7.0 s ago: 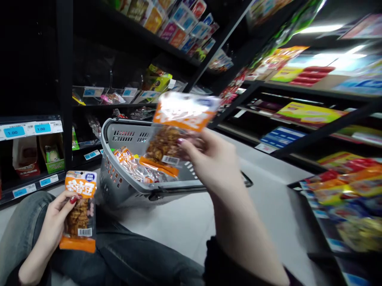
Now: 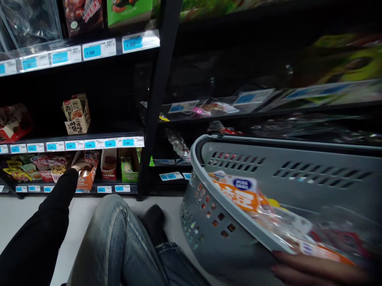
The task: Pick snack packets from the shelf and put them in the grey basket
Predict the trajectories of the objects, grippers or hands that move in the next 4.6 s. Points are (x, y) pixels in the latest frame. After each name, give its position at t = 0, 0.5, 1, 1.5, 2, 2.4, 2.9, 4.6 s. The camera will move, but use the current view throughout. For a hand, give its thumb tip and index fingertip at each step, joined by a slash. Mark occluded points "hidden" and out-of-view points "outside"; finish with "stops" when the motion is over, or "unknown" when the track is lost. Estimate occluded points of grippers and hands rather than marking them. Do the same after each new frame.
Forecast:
bunch of orange snack packets: (85, 167) (89, 162) (87, 177) (159, 227) (149, 230) (154, 229) (142, 210) (150, 219)
left hand: (92, 160)/(91, 159) (90, 162)/(88, 159) (87, 183)/(83, 178) (161, 197)/(154, 183) (142, 209)/(144, 203) (158, 226)/(157, 221) (146, 209)/(142, 204) unknown

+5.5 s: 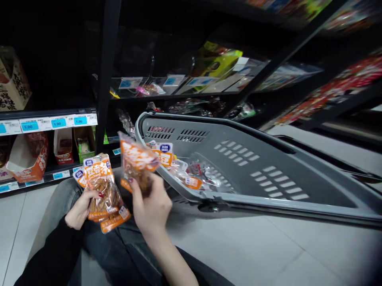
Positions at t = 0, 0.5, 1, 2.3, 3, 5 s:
bunch of orange snack packets: (101, 193) (102, 193) (104, 194) (94, 207) (105, 195) hidden
orange snack packet: (137, 164) (125, 198) (169, 204) (115, 183) hidden hidden
orange snack packet: hidden hidden hidden hidden (108, 189) (218, 215)
right hand: (134, 179)/(136, 175) (129, 207)/(122, 190) (169, 193)/(138, 194) (124, 188)/(124, 184) (118, 190)/(119, 194) (185, 193)/(156, 197)

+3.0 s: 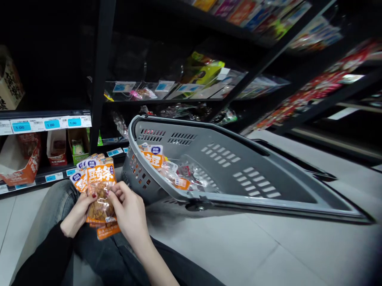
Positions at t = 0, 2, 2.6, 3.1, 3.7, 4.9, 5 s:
bunch of orange snack packets: (98, 196) hidden (87, 205) (88, 207) (93, 196) (91, 187) (91, 186)
orange snack packet: (101, 191) (203, 213) (136, 181) (121, 182) hidden hidden hidden
orange snack packet: hidden hidden hidden hidden (97, 214) (198, 210) (205, 211)
right hand: (111, 191)/(112, 195) (174, 193)/(148, 197) (155, 187)/(147, 187) (135, 184)/(127, 184) (121, 188)/(120, 192) (175, 189)/(161, 198) (199, 193)/(166, 197)

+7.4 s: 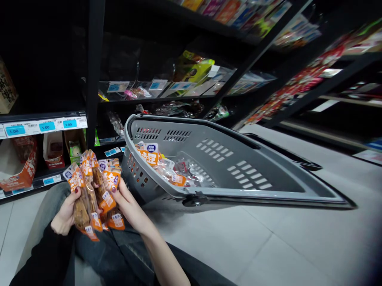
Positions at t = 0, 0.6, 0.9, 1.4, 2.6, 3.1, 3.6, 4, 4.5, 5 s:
bunch of orange snack packets: (93, 195) (102, 183) (105, 183) (107, 178) (93, 182) (92, 193) (97, 198) (92, 192) (94, 194) (84, 185)
orange snack packet: hidden hidden hidden hidden hidden hidden hidden hidden (95, 196) (111, 182)
left hand: (85, 189)/(90, 186) (70, 185)/(80, 181) (83, 194)/(88, 195) (82, 187)/(84, 178) (74, 184)/(76, 179) unknown
right hand: (108, 191)/(107, 176) (118, 181)/(126, 166) (122, 179)/(131, 165) (122, 180)/(134, 167) (114, 186)/(113, 172) (103, 199)/(99, 189) (113, 183)/(117, 174) (94, 209)/(100, 199) (98, 201)/(102, 202) (116, 189)/(116, 184)

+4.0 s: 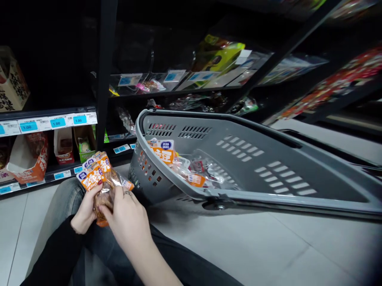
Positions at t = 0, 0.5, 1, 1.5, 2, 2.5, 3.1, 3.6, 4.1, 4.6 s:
bunch of orange snack packets: (101, 189) (104, 191) (93, 181) (101, 184) (102, 185) (102, 185) (101, 185) (103, 187) (97, 188) (102, 186)
orange snack packet: hidden (105, 193) (122, 180) (161, 186) (155, 182) (171, 189) (140, 173) (221, 193) (124, 188) hidden
left hand: (103, 184)/(106, 181) (89, 175)/(103, 173) (99, 182)/(99, 177) (101, 184)/(101, 179) (100, 185)/(102, 180) (100, 186)/(101, 180) (101, 186)/(101, 181) (99, 186)/(100, 179) (85, 184)/(87, 182) (91, 184)/(92, 180)
right hand: (104, 206)/(110, 196) (108, 199)/(112, 200) (128, 187)/(127, 182) (140, 182)/(140, 191) (132, 182)/(140, 189) (154, 179)/(137, 202) (165, 184)/(161, 183) (181, 183)/(167, 197) (147, 193)/(138, 190) (124, 188)/(119, 190)

